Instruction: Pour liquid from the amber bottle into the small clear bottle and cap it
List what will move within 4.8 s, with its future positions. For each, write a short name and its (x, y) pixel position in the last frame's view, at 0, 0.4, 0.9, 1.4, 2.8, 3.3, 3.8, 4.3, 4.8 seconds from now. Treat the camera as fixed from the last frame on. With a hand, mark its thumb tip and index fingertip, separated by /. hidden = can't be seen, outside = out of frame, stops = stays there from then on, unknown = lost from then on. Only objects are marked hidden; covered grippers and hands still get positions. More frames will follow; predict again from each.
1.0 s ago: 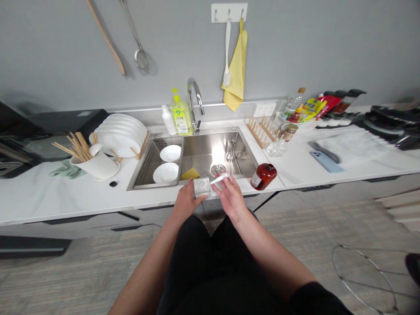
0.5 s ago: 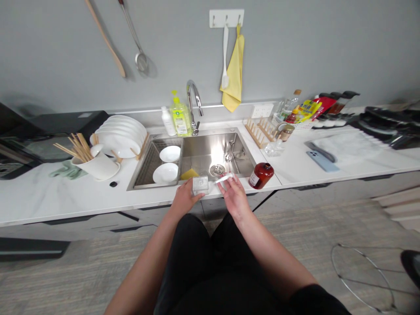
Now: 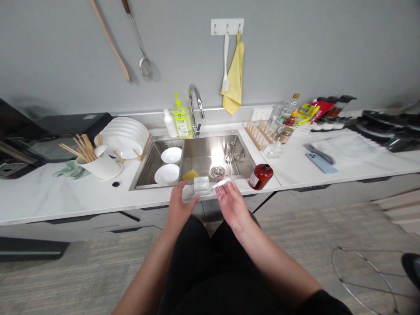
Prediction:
amber bottle: (261, 177) (261, 177) (261, 177) (261, 177) (251, 160) (217, 146) (215, 149) stops
small clear bottle: (201, 185) (201, 185) (201, 185) (201, 185) (194, 171) (195, 143) (199, 140) (200, 143) (201, 144)
white pump cap with tube: (221, 183) (190, 205) (130, 191) (118, 190) (124, 187) stops
left hand: (200, 195)/(190, 181) (196, 205)/(193, 196) (137, 197)/(133, 194) (123, 190)/(117, 192) (200, 180)/(190, 165) (200, 151)/(190, 139) (202, 146)/(196, 137) (203, 150)/(198, 139) (203, 151)/(199, 139)
right hand: (227, 182)/(228, 179) (198, 200)/(196, 196) (209, 209)/(202, 206) (242, 206)/(238, 202) (242, 170)/(249, 156) (216, 158)/(214, 144) (214, 158)/(213, 147) stops

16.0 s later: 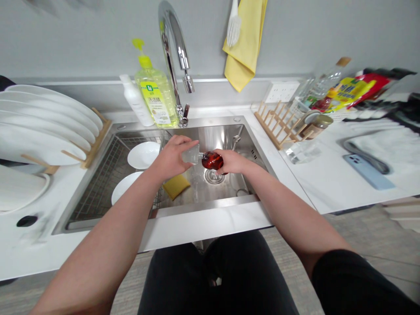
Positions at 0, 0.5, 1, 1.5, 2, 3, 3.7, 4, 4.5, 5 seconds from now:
small clear bottle: (191, 155) (190, 154) (189, 152) (190, 150) (191, 149) (190, 146) (191, 144) (192, 142) (195, 140) (198, 138)
left hand: (192, 163)/(200, 143) (193, 163)/(199, 142) (193, 162)/(199, 141) (192, 161)/(200, 139) (192, 159)/(201, 138) (191, 158)/(200, 135) (190, 155)/(202, 132) (190, 153)/(203, 132) (191, 150)/(207, 130) (193, 147)/(210, 127)
right hand: (217, 174)/(211, 159) (216, 175)/(210, 158) (215, 175)/(208, 158) (214, 175)/(208, 157) (214, 174)/(208, 157) (211, 174)/(206, 157) (209, 174)/(205, 156) (209, 173)/(205, 154) (209, 171)/(205, 151) (209, 170)/(205, 149)

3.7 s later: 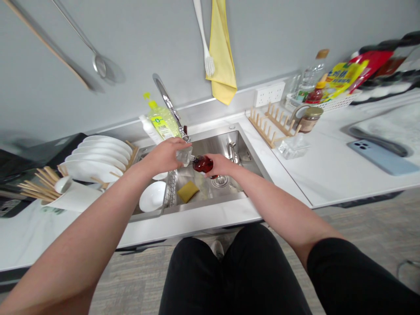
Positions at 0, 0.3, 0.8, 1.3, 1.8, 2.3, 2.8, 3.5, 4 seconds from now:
small clear bottle: (184, 156) (185, 154) (186, 153) (188, 151) (189, 148) (192, 144) (196, 142) stops
left hand: (184, 164)/(193, 146) (184, 163)/(193, 145) (184, 160)/(195, 143) (184, 158)/(196, 141) (184, 155)/(199, 140) (183, 150)/(202, 137) (186, 146)/(206, 135) (190, 143)/(207, 136) (192, 145)/(207, 137)
right hand: (205, 177)/(201, 164) (205, 177)/(200, 162) (205, 175)/(201, 160) (205, 174)/(200, 158) (203, 173)/(199, 155) (203, 171)/(198, 151) (202, 171)/(199, 149) stops

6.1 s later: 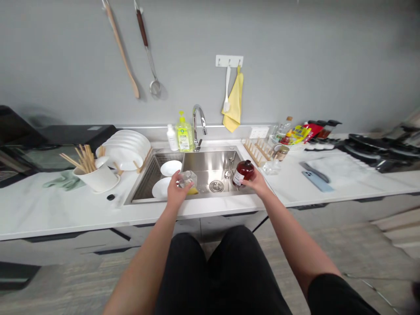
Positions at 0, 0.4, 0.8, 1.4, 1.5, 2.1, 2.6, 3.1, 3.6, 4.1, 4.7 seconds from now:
amber bottle: (243, 172) (277, 183) (273, 179) (268, 177) stops
small clear bottle: (187, 180) (189, 181) (189, 181) (187, 179) (191, 182) (212, 195) (209, 197) (209, 198) (215, 212) (216, 228) (216, 242)
white pump cap with tube: (118, 202) (118, 202) (118, 202) (118, 202) (118, 202) (118, 202) (116, 203) (130, 196) (192, 211) (204, 223) (206, 229)
left hand: (192, 183)/(180, 171) (194, 184)/(183, 172) (194, 184)/(184, 173) (193, 183)/(181, 172) (197, 186)/(184, 175) (171, 197)/(166, 190) (121, 200)/(107, 203) (134, 201)/(126, 201) (192, 216)/(191, 209) (207, 229)/(214, 226) (199, 238)/(203, 215)
right hand: (239, 182)/(242, 168) (270, 187)/(276, 177) (266, 183)/(272, 173) (260, 195)/(262, 191) (238, 203)/(239, 193) (210, 207)/(212, 190) (208, 207)/(210, 192) (208, 210)/(211, 193) (213, 226)/(216, 203) (208, 243)/(212, 214) (211, 258)/(215, 223)

